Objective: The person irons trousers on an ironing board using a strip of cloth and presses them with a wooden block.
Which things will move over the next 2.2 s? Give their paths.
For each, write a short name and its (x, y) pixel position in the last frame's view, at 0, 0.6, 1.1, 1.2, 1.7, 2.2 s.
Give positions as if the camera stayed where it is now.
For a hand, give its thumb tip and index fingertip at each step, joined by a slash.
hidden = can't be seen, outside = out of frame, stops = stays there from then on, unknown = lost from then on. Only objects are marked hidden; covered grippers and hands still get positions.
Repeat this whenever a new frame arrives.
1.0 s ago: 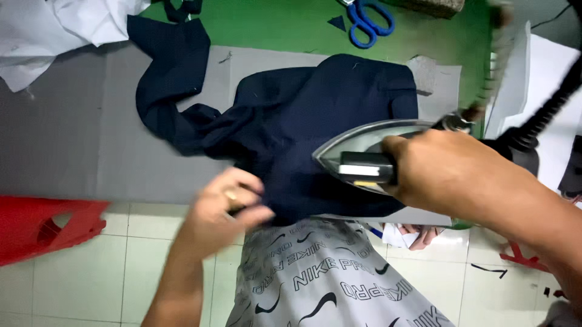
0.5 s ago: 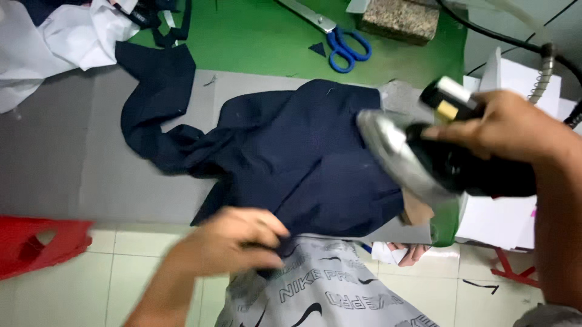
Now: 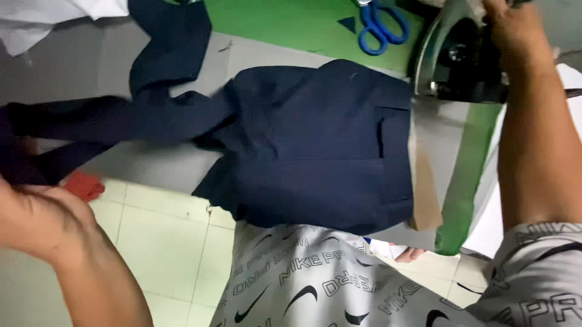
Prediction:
steam iron: (464, 53) (437, 59) stops
wooden block: (425, 189) (425, 189) (367, 180) (312, 197) (331, 173) (428, 157)
dark navy cloth strip: (82, 132) (190, 90) (189, 97) stops
left hand: outside (215, 71)/(204, 76) (173, 127)/(196, 106) (154, 139)/(192, 113) (255, 193)/(258, 143) (205, 175)/(206, 161)
right hand: outside/(489, 16) (446, 138)/(449, 129) (356, 210)/(387, 179) (271, 208)/(282, 172) (297, 193)/(274, 172) (422, 161)/(437, 147)

